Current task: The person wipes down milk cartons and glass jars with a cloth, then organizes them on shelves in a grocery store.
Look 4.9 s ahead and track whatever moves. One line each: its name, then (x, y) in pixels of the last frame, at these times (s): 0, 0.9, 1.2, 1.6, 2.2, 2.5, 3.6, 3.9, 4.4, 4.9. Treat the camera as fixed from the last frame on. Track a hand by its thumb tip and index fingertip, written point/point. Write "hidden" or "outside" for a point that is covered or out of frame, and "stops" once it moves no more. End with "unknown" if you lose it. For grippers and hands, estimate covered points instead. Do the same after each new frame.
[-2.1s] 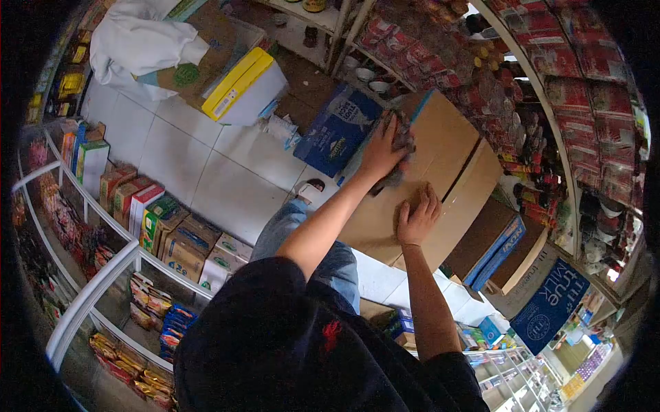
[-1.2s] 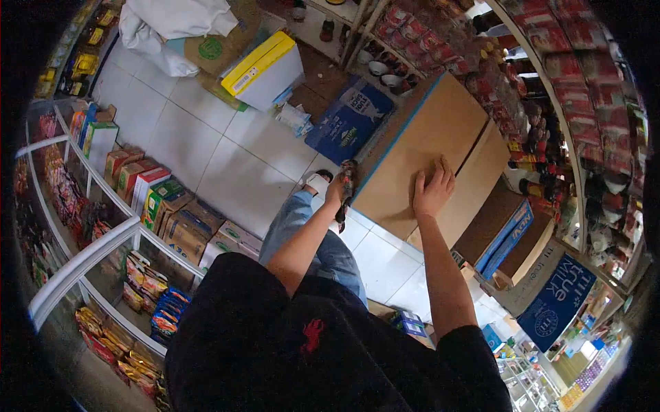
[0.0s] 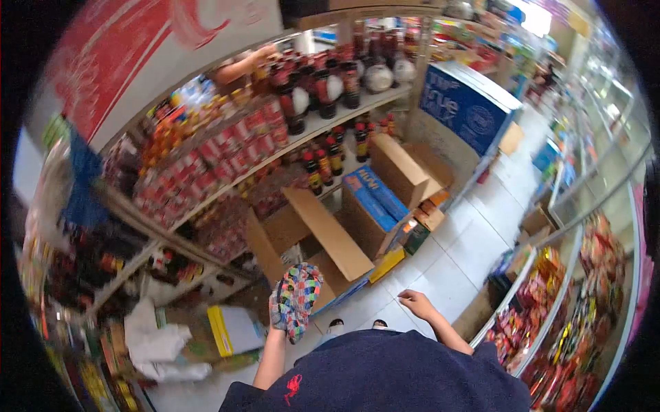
multicolored patchwork cloth: (298, 299) (527, 252) (523, 248) (529, 196) (526, 154) (528, 134) (513, 128) (516, 121) (508, 140) (510, 134)
left hand: (283, 283)/(300, 272) (524, 248)/(522, 245) (519, 265)/(510, 260) (526, 215)/(520, 211) (561, 159)/(560, 159) (570, 142)/(568, 142) (513, 106)/(503, 98) (513, 106)/(503, 99) unknown
right hand: (397, 302)/(397, 298) (526, 253)/(534, 240) (528, 246)/(532, 238) (533, 192)/(536, 187) (529, 152)/(529, 147) (529, 132)/(527, 125) (512, 129)/(515, 122) (515, 122)/(518, 114) (506, 140)/(508, 132) (507, 134)/(511, 126)

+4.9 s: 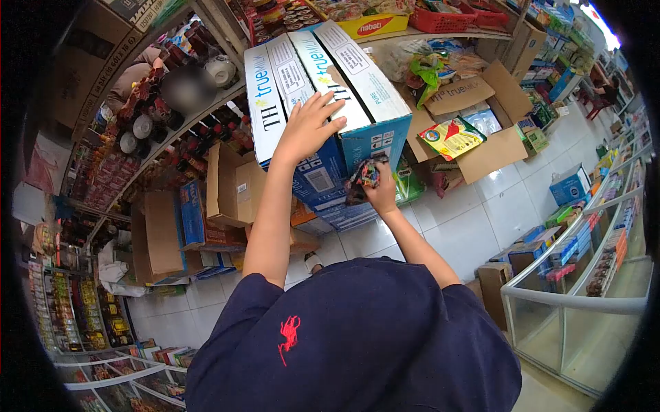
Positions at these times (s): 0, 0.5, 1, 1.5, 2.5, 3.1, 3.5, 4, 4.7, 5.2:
multicolored patchwork cloth: (364, 179) (351, 173) (352, 139) (303, 177) (326, 192) (325, 205) (280, 176) (301, 212) (252, 200) (265, 185)
left hand: (345, 120)/(341, 102) (341, 118)/(339, 102) (333, 193)/(344, 185) outside (268, 151)/(270, 140) (245, 155)/(270, 145) (241, 155)/(270, 146) (258, 178)/(257, 158) (244, 183)/(237, 179) (268, 175)/(260, 162)
right hand: (361, 177)/(375, 160) (350, 182)/(352, 164) (332, 170)/(334, 151) (311, 183)/(306, 165) (331, 192)/(328, 176) (330, 199)/(326, 183) (286, 183)/(282, 159) (306, 209)/(299, 189) (143, 284)/(142, 279) (137, 282)/(149, 265)

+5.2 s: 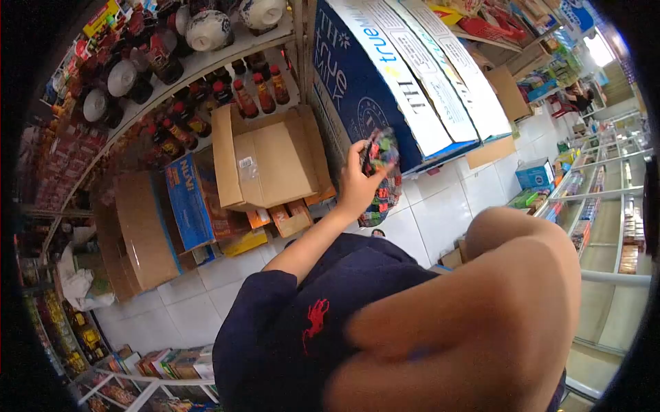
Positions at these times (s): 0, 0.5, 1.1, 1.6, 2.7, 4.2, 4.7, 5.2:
multicolored patchwork cloth: (382, 175) (374, 162) (374, 140) (348, 112) (335, 35) outside (353, 14) (411, 76)
left hand: (390, 163)/(371, 144) (377, 148)/(356, 133) (372, 124)/(355, 108) (345, 90)/(331, 84) (333, 23)/(323, 12) outside (369, 15)/(362, 4) (421, 88)/(414, 72)
right hand: (441, 391)/(451, 353) (414, 133)/(418, 121) (433, 134)/(427, 128) (431, 133)/(427, 129) (431, 133)/(428, 130) (429, 138)/(427, 130) (430, 143)/(431, 135) (444, 156)/(449, 144)

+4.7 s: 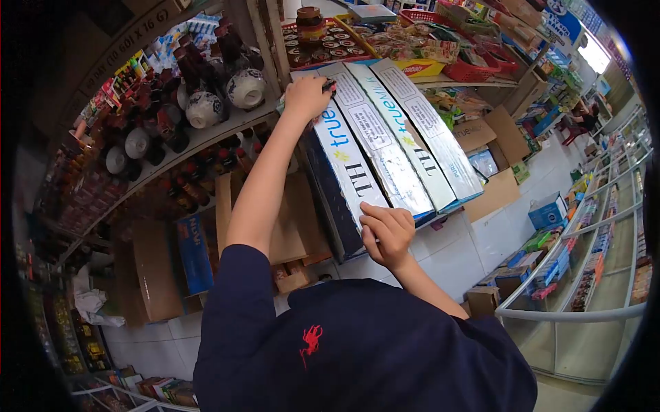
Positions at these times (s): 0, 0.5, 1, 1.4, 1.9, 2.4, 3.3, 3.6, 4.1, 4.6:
multicolored patchwork cloth: (316, 94) (355, 158) (462, 228) (457, 189) (380, 123) (345, 72) (477, 142) (474, 150) (459, 140) (395, 67)
left hand: (329, 93)/(324, 81) (365, 169)/(359, 153) (467, 221)/(456, 206) (388, 178)/(379, 164) (386, 193)/(377, 157) (388, 192)/(383, 160) (468, 194)/(456, 184) (460, 178)/(444, 170) (457, 169)/(447, 172) (456, 157)/(445, 162)
right hand: (367, 225)/(366, 218) (380, 238)/(382, 227) (438, 260)/(470, 213) (464, 196)/(455, 174) (376, 117)/(359, 101) (342, 67)/(335, 54) (486, 141)/(471, 134) (487, 150)/(475, 151) (466, 145)/(460, 139) (390, 65)/(383, 55)

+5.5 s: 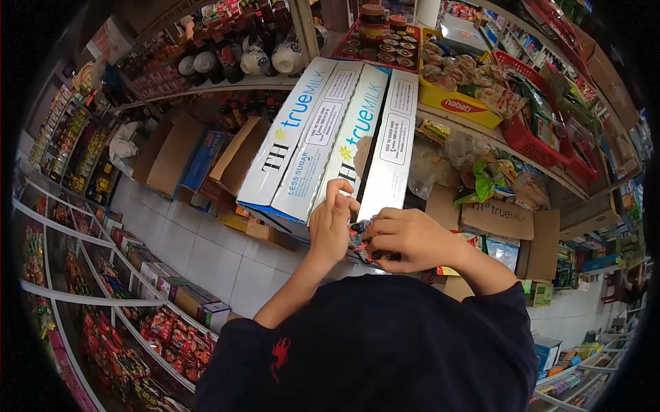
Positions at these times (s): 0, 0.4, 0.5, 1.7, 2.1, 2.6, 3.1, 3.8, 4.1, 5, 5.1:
multicolored patchwork cloth: (367, 242) (355, 218) (343, 217) (350, 195) (349, 194) (340, 193) (326, 196) (359, 104) (387, 82) (347, 206) (329, 214)
left hand: (338, 194)/(350, 191) (370, 228)/(350, 200) (358, 226)/(336, 200) (347, 221)/(352, 181) (346, 220)/(351, 178) (347, 218)/(341, 178) (336, 219)/(321, 176) (360, 112)/(362, 88) (388, 91)/(390, 72) (346, 226)/(349, 205) (329, 229)/(328, 205)
right hand: (383, 259)/(379, 248) (372, 210)/(357, 182) (375, 196)/(365, 168) (573, 231)/(570, 69) unknown

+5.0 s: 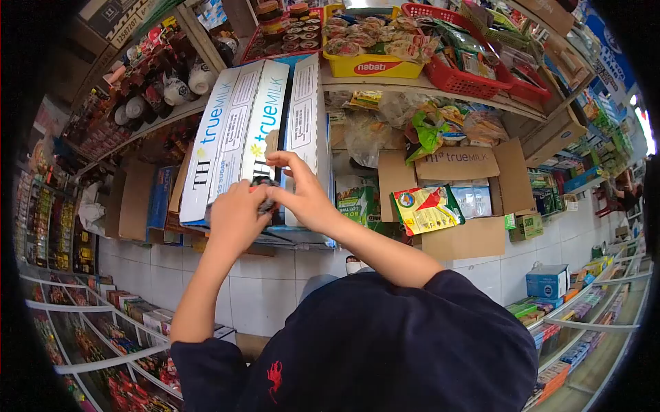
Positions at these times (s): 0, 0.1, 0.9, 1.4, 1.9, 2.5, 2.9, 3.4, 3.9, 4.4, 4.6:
multicolored patchwork cloth: (265, 197) (251, 209) (458, 264) (562, 270) (585, 241) (598, 148) (599, 140) (598, 137) (599, 141) stops
left hand: (270, 215)/(267, 195) (255, 222)/(247, 201) (453, 267)/(437, 237) (571, 266)/(570, 251) (589, 237)/(589, 226) (598, 153)/(598, 141) (596, 138)/(597, 131) (621, 200)/(617, 203) (613, 170)/(611, 166) (588, 127)/(590, 121) (588, 127)/(589, 121)
right hand: (269, 192)/(270, 159) (268, 192)/(269, 162) (457, 284)/(463, 240) (558, 270)/(565, 259) (582, 244)/(585, 236) (597, 149)/(600, 144) (598, 139)/(602, 134) (596, 138)/(600, 134) (598, 142)/(602, 138) stops

